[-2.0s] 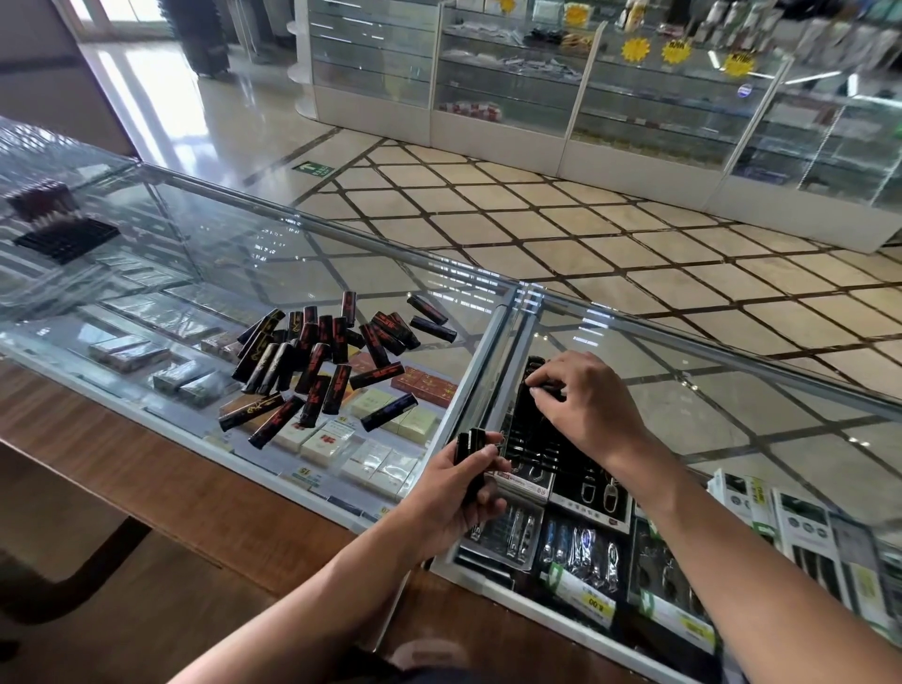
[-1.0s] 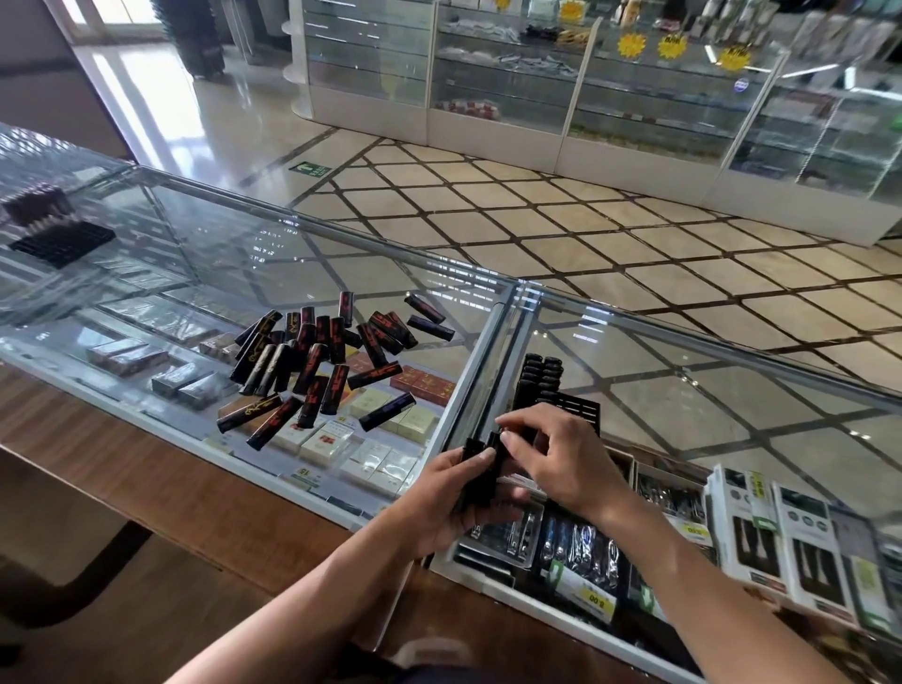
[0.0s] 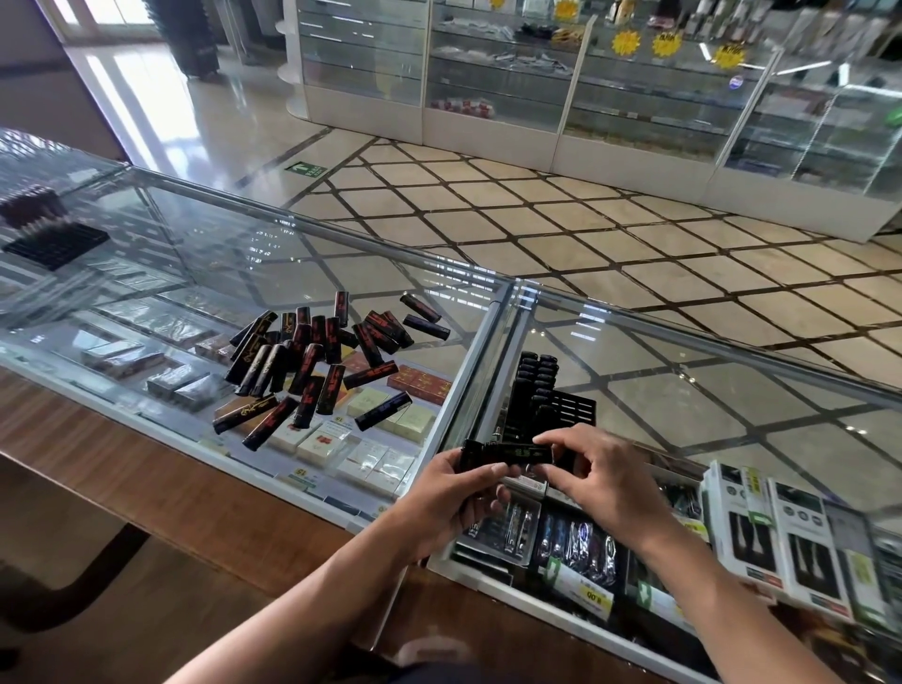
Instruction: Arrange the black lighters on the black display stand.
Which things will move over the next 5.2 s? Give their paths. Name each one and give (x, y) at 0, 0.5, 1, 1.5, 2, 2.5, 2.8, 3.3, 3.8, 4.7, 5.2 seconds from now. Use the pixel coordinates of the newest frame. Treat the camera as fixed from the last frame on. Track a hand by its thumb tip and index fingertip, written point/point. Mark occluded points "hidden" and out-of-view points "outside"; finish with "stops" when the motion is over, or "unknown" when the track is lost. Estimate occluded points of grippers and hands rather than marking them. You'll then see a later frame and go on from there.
black lighter with green print: (516, 453) (513, 459) (555, 433) (542, 425) stops
black lighter: (469, 457) (475, 462) (460, 454) (456, 471) (457, 471) (461, 473) (489, 471) (505, 446) (521, 385) (525, 373) hidden
left hand: (506, 471)/(507, 466) (510, 467)/(510, 464) (477, 438)/(500, 453) (448, 426)/(497, 453) (450, 426)/(496, 452) (462, 441)/(491, 460) (501, 465)/(498, 456) (513, 460)/(509, 442) (500, 479)/(504, 442) (499, 478)/(505, 444) (489, 458)/(487, 399)
right hand: (541, 475)/(537, 443) (523, 485)/(524, 469) (550, 454)/(557, 445) (537, 449)/(546, 439) (536, 447)/(544, 437) (537, 443)/(560, 461) (526, 439)/(535, 448) (513, 444)/(514, 428) (532, 374)/(535, 363) (532, 368)/(533, 363) (543, 449)/(563, 400)

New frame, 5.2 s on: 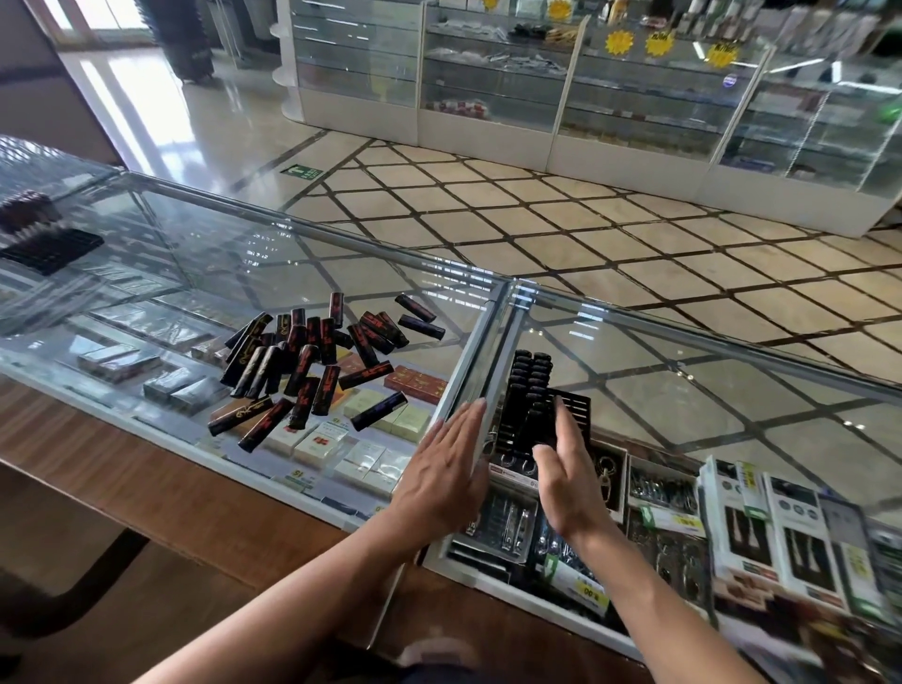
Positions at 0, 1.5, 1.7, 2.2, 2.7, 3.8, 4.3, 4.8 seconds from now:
black lighter with blue print: (378, 410) (378, 410) (378, 410) (378, 410) (361, 429) hidden hidden hidden
black lighter with red print: (365, 375) (415, 400) (419, 401) (431, 398) (427, 400) (439, 407) (444, 414) (450, 422)
black lighter with red print: (362, 346) (421, 366) (421, 366) (418, 380) (406, 376) hidden hidden hidden
left hand: (484, 457)/(482, 398) (426, 412)/(414, 372) (410, 414)/(424, 378) (418, 404)/(434, 368) (360, 420)/(373, 397) (417, 420)/(473, 390) (415, 412)/(450, 396) (436, 404)/(429, 398)
right hand: (537, 447)/(557, 399) (552, 478)/(554, 428) (550, 477)/(554, 429) (550, 477)/(552, 430) (552, 478)/(552, 433) (531, 467)/(551, 415) (476, 465)/(546, 416) (475, 461)/(546, 410)

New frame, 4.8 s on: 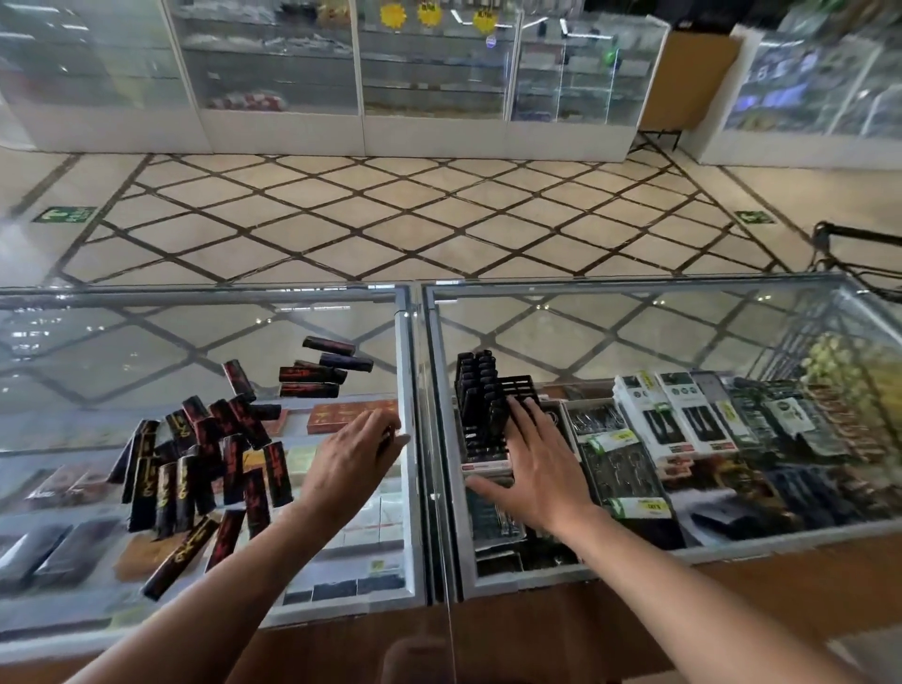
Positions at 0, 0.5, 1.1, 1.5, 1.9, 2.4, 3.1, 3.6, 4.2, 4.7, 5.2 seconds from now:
black lighter with blue print: hidden (422, 451) (434, 461) (444, 467) (451, 460) (453, 458) (452, 452) (445, 452) (446, 455) (454, 469) (479, 472)
black lighter with red print: (423, 447) (435, 453) (455, 466) (468, 480) (480, 484) (504, 454) (534, 367) (505, 357) (499, 367) stops
left hand: (405, 438)/(394, 434) (433, 419)/(442, 417) (459, 452)/(464, 432) (472, 458)/(478, 454) (478, 460)/(477, 457) (485, 467)/(486, 460) (481, 456)/(483, 450) (476, 450)/(477, 452) (474, 446)/(472, 453) (467, 452)/(476, 466) (492, 462)/(499, 470)
right hand: (466, 476)/(503, 398) (470, 466)/(500, 402) (509, 460)/(509, 446) (500, 466)/(494, 447) (507, 454)/(503, 457) (509, 446)/(516, 434) (541, 365)/(541, 354) (511, 361)/(510, 335) (501, 375)/(496, 352) (518, 413)/(522, 389) (499, 449)/(493, 447)

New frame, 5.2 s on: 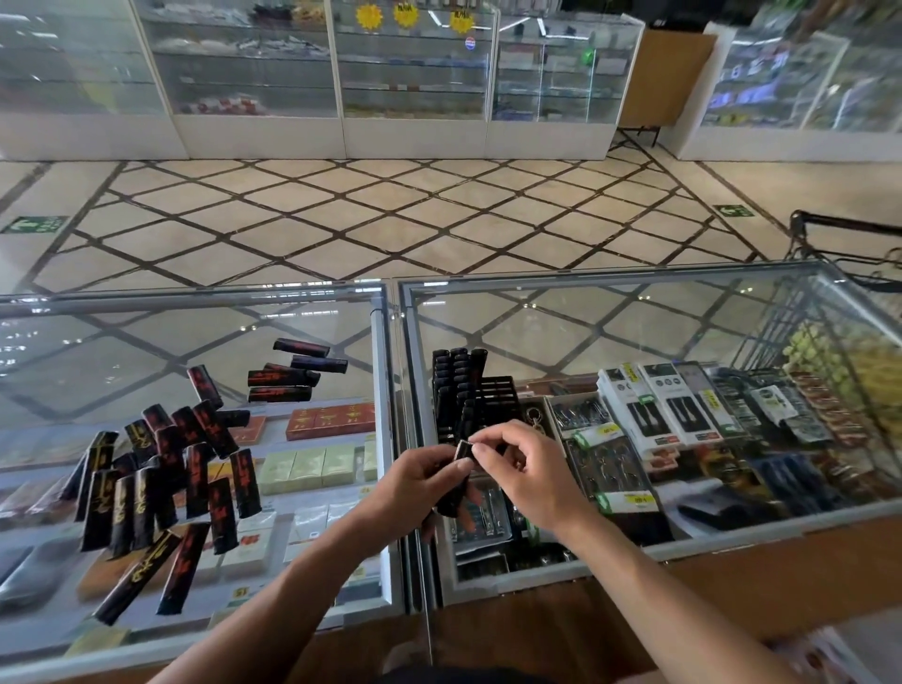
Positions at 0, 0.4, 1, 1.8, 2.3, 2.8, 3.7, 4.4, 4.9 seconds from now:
black lighter with blue print: (457, 472) (481, 443) (477, 451) (435, 428) (438, 411) (442, 411) stops
black lighter with red print: hidden hidden hidden hidden hidden hidden hidden (404, 462) (456, 443)
left hand: (470, 461)/(478, 469) (467, 459)/(463, 459) (463, 460)/(459, 460) (425, 432)/(424, 427) (436, 419)/(437, 405) (442, 418)/(437, 398) (438, 418)/(429, 414) (406, 418)/(437, 417) (434, 448)/(435, 448)
right hand: (478, 448)/(471, 445) (507, 438)/(503, 448) (497, 463)/(494, 449) (472, 466)/(473, 452) (502, 455)/(498, 443) (507, 455)/(506, 437) (500, 457)/(497, 440) (480, 453)/(475, 441) (480, 448)/(477, 428)

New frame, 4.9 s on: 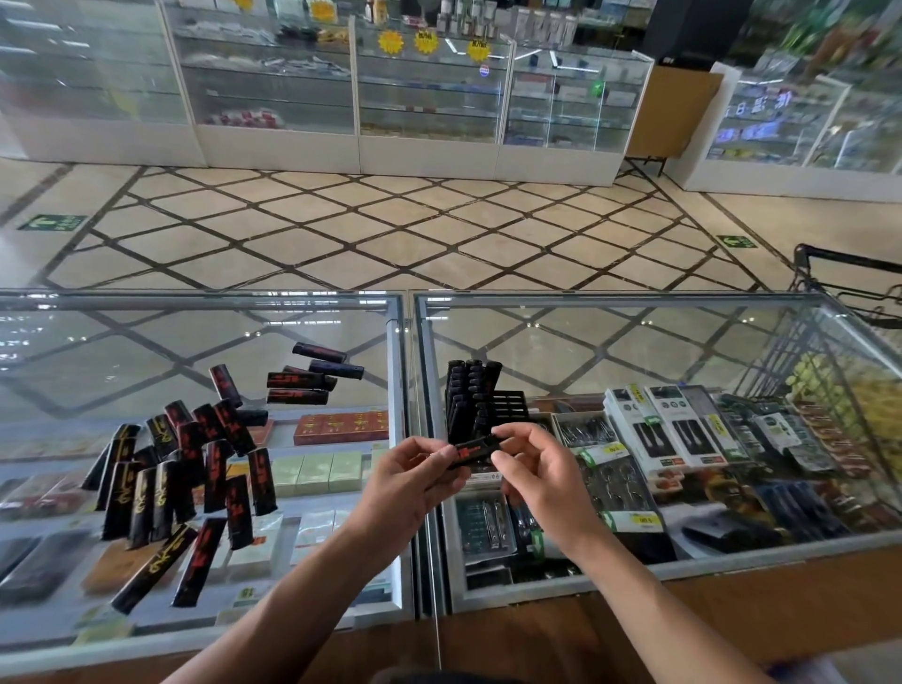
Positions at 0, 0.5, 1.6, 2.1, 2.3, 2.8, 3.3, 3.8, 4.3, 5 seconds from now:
black lighter with red print: (471, 451) (487, 457) (496, 377) (493, 380) stops
black lighter with red print: (297, 396) (297, 396) (297, 396) (297, 396) (297, 396) (297, 396) (310, 398) (322, 400) (365, 407) (462, 477)
black lighter with red print: (297, 379) (297, 379) (297, 379) (297, 379) (297, 379) (297, 379) (314, 386) (329, 393) (369, 401) (447, 481)
black lighter with red print: (310, 374) (310, 374) (310, 374) (310, 374) (310, 374) (310, 374) (310, 374) hidden hidden (439, 496)
left hand: (450, 455)/(451, 456) (468, 463)/(471, 461) (452, 491)/(462, 458) (453, 491)/(462, 458) (453, 492)/(462, 458) (448, 492)/(459, 453) (312, 412)/(329, 355) (309, 414)/(333, 371) (363, 424)/(358, 413) (460, 486)/(478, 454)
right hand: (495, 457)/(492, 438) (499, 454)/(497, 431) (503, 382)/(508, 374) (499, 387)/(501, 377) (498, 383)/(500, 375) (505, 440)/(499, 432) (508, 449)/(498, 438) (505, 449)/(497, 438) (507, 450)/(498, 438) (488, 464)/(491, 440)

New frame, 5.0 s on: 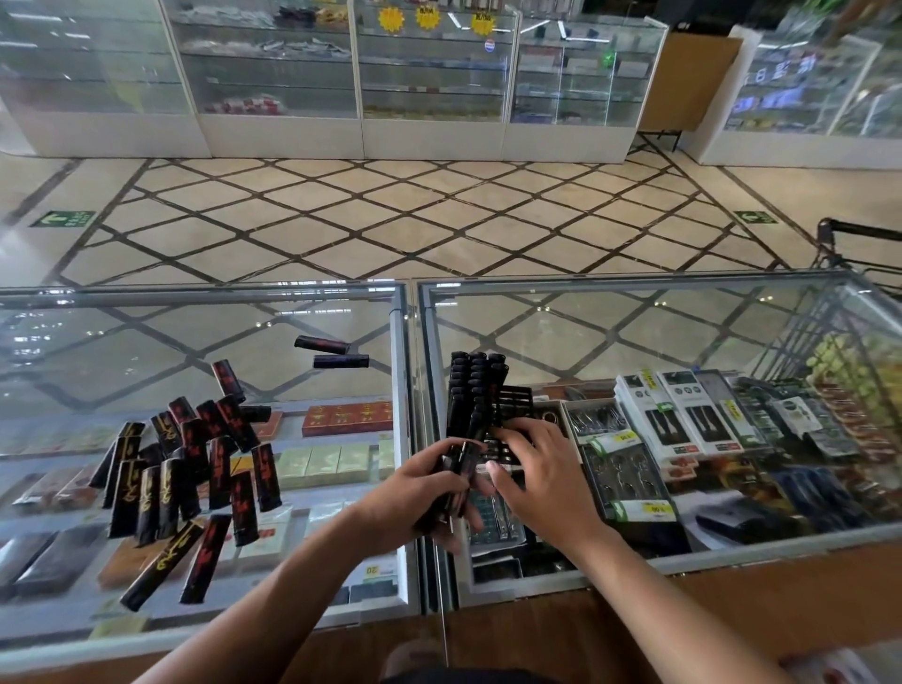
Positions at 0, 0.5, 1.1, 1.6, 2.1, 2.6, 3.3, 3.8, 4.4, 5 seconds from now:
black lighter with red print: (467, 472) (486, 477) (509, 473) (509, 450) (505, 387) (501, 390) stops
black lighter with red print: (451, 477) (468, 473) (469, 472) (463, 464) (459, 463) (460, 461) (462, 463) (460, 469) (482, 448) (470, 444)
black lighter with red print: (438, 498) (455, 483) (455, 482) (448, 476) (442, 476) (442, 476) (442, 475) (436, 479) (434, 484) (438, 474)
left hand: (465, 480)/(483, 448) (499, 495)/(499, 485) (499, 495)/(497, 486) (495, 483)/(494, 474) (487, 475)/(488, 462) (485, 476)/(486, 462) (485, 474)/(491, 463) (484, 477)/(495, 477) (477, 468)/(492, 476) (480, 476)/(469, 471)
right hand: (494, 457)/(498, 432) (501, 458)/(490, 450) (531, 446)/(510, 433) (511, 448)/(509, 457) (505, 396)/(512, 385) (502, 397)/(508, 389) (506, 402)/(514, 398) (476, 456)/(473, 453) (511, 420)/(503, 428) (500, 433)/(485, 420)

